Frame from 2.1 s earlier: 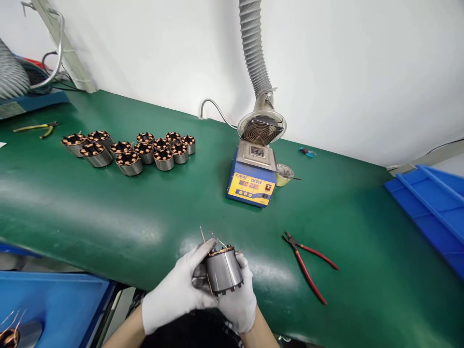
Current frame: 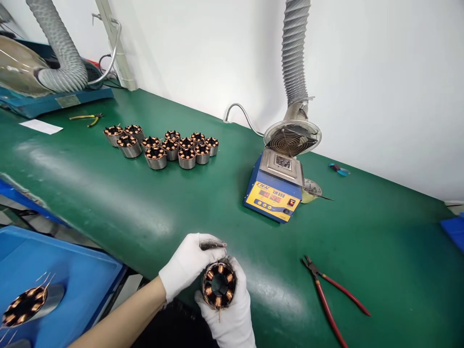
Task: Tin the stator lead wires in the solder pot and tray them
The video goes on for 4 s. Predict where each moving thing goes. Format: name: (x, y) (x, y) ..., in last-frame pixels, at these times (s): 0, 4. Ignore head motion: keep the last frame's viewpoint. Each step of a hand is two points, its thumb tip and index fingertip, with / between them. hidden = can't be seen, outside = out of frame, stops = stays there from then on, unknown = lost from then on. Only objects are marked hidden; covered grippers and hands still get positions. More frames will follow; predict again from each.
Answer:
copper-wound steel stator: (220, 283) (281, 217)
left hand: (225, 252)/(225, 243) (248, 249)/(255, 228)
right hand: (201, 289)/(229, 258) (286, 220)/(284, 208)

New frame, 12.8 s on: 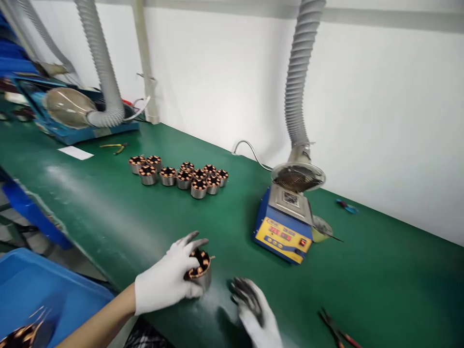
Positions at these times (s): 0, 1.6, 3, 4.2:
copper-wound steel stator: (199, 270) (260, 337) (237, 329) (237, 327)
left hand: (197, 291)/(199, 279) outside/(254, 304) (243, 288)/(237, 285) (244, 284)/(240, 282)

